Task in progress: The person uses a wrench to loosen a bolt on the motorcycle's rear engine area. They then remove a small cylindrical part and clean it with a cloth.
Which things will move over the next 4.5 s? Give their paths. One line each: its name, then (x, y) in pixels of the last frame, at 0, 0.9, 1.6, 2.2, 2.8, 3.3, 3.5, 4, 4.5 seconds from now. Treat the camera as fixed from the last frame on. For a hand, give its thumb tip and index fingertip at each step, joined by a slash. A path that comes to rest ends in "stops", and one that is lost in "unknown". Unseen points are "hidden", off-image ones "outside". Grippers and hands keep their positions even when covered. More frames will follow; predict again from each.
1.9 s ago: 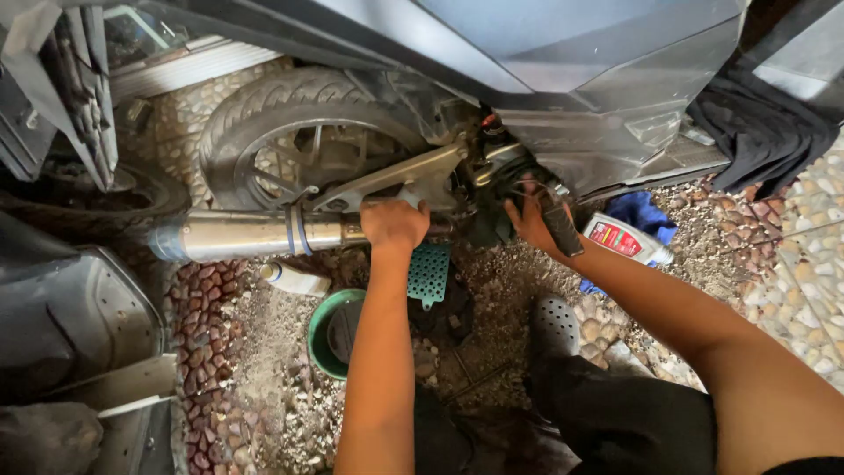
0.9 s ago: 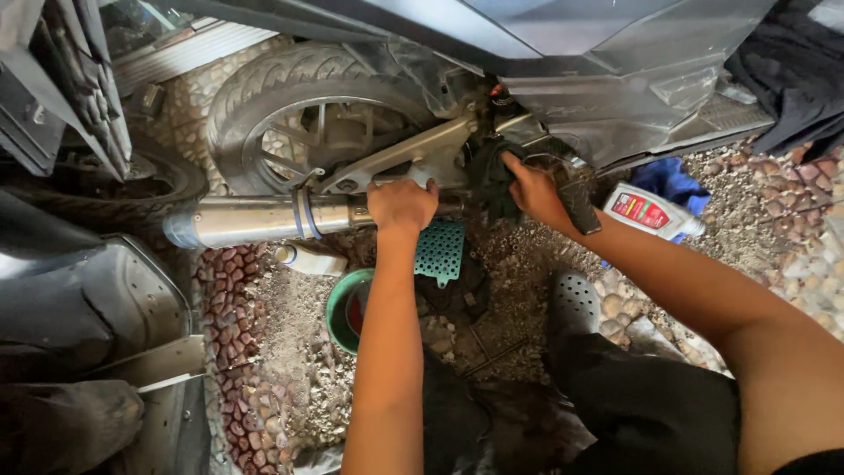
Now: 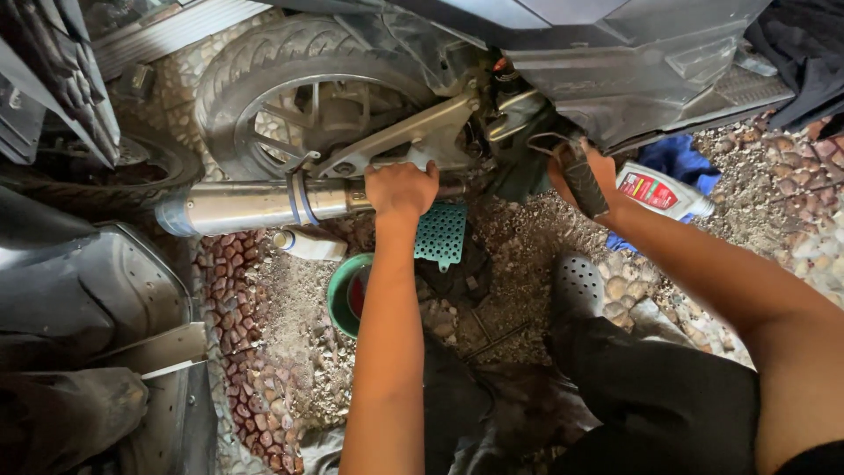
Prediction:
dark green cloth: (522, 164) (511, 173) (484, 167) (493, 173) (484, 184) (472, 176) (473, 177) (456, 183) (477, 182)
right hand: (551, 161)/(559, 154) (531, 167)/(542, 154) (504, 190)/(496, 161) (501, 204)/(507, 150) (503, 150)/(506, 154) (484, 135)/(483, 145) (496, 134)/(507, 137) (471, 156)/(478, 167) (496, 151)/(496, 154)

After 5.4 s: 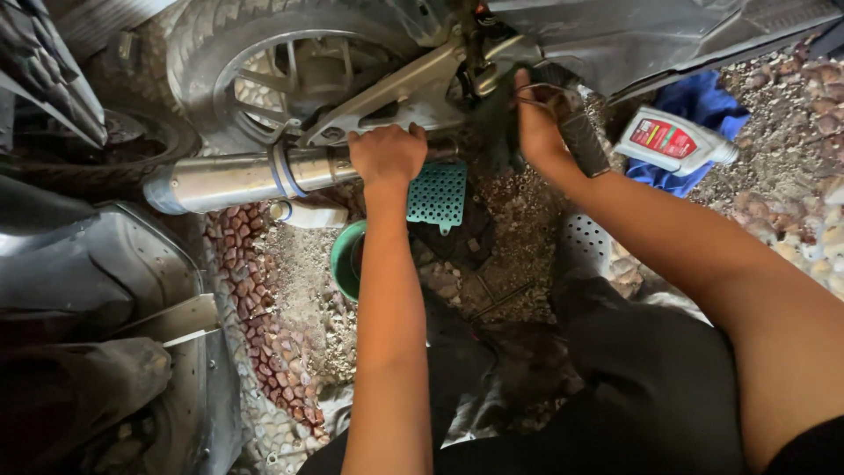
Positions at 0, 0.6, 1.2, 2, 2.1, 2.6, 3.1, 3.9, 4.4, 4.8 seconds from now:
dark green cloth: (496, 124) (500, 124) (525, 141) (480, 156) (474, 164) (452, 185) (454, 205) (427, 180) (444, 175) (462, 102)
left hand: (412, 124)/(396, 161) (409, 126)/(394, 153) (407, 129)/(392, 156) (419, 132)/(404, 116) (441, 149)/(428, 139) (442, 174)/(430, 157) (392, 146)/(408, 153) (448, 178)/(444, 158) (426, 172)/(441, 156) (486, 118)/(485, 103)
right hand: (519, 75)/(519, 94) (530, 76)/(530, 82) (551, 84)/(546, 85) (483, 123)/(493, 151) (486, 117)/(483, 145) (475, 137)/(470, 153) (462, 188)/(445, 192) (425, 205)/(411, 168) (479, 115)/(470, 102) (490, 86)/(497, 87)

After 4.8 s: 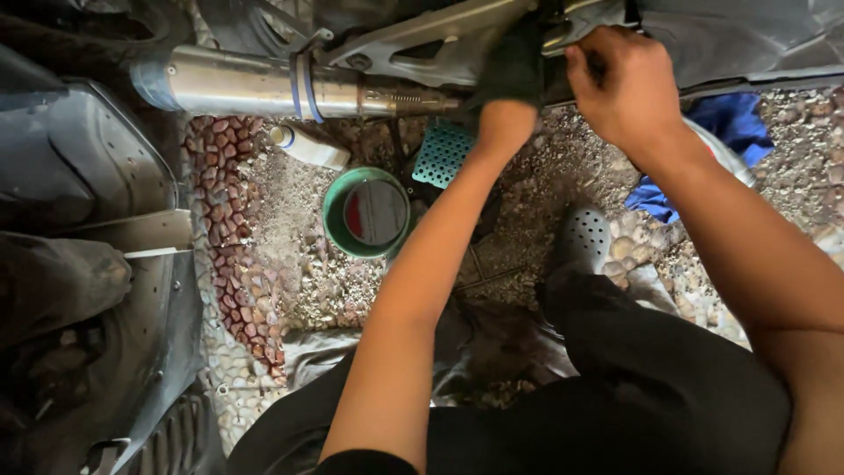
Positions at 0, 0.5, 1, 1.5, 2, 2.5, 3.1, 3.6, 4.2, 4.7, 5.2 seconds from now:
dark green cloth: (512, 66) (524, 56) (516, 61) (516, 59) (521, 67) (501, 177) (564, 58) (560, 102) (574, 29) (590, 31) (590, 7)
left hand: (533, 89)/(535, 73) (550, 72)/(549, 81) (563, 50)/(553, 53) (546, 71)/(546, 75) (525, 72)/(519, 79) (516, 74)/(516, 71) (569, 19)/(563, 12) (584, 32)/(577, 5) (590, 25)/outside outside outside
right hand: (574, 54)/(580, 58) (583, 61)/(586, 68) (588, 54)/(592, 66) (576, 59)/(584, 70) (579, 61)/(584, 72) (587, 53)/(594, 65) (587, 56)/(592, 66) (592, 52)/(597, 64) (584, 51)/(595, 56) (589, 52)/(595, 58) (597, 49)/(604, 46)

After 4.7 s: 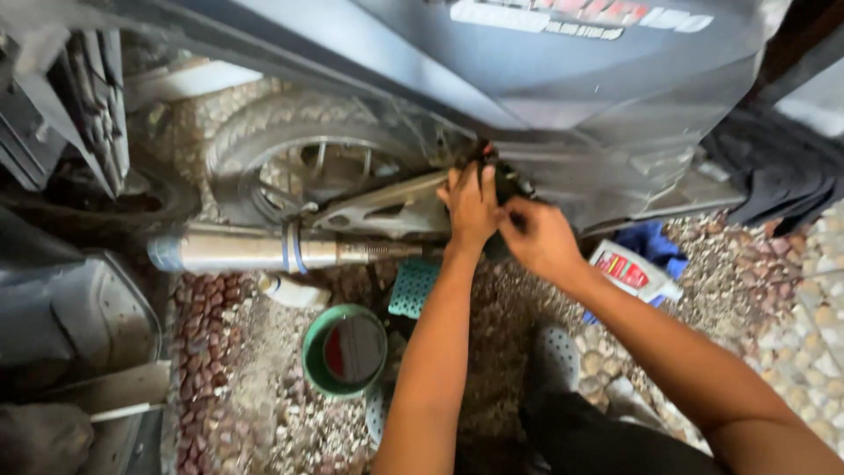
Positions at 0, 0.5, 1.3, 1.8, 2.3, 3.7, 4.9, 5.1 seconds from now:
dark green cloth: (501, 198) (497, 184) (499, 174) (499, 179) (499, 172) (484, 185) (495, 184) (495, 185)
left hand: (492, 171)/(486, 156) (501, 177)/(488, 150) (506, 171)/(485, 147) (482, 160)/(477, 141) (497, 186)/(492, 152) (490, 181)/(468, 154) (474, 166)/(460, 151) (476, 171)/(459, 153)
right hand: (498, 215)/(504, 217) (501, 214)/(507, 210) (504, 198)/(514, 202) (489, 206)/(498, 207) (492, 202)/(498, 197) (488, 208)/(492, 205) stops

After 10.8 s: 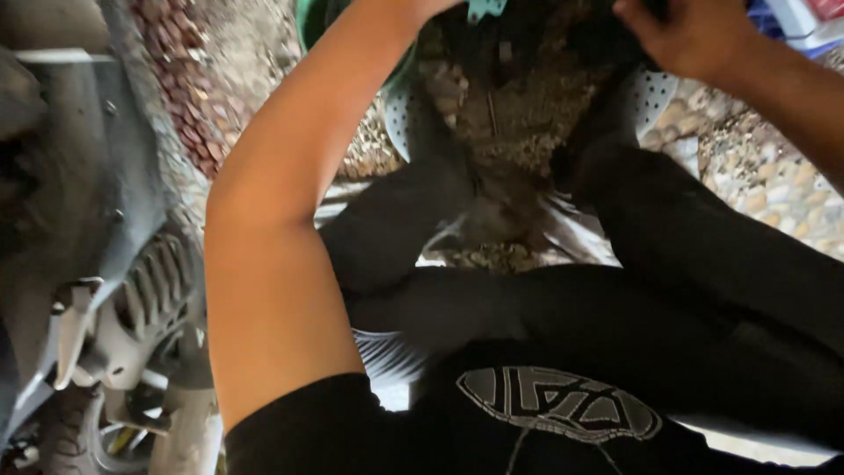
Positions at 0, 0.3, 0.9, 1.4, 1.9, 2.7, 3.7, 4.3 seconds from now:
dark green cloth: hidden (598, 38) (589, 49) (583, 55) (575, 60) (615, 79) hidden hidden

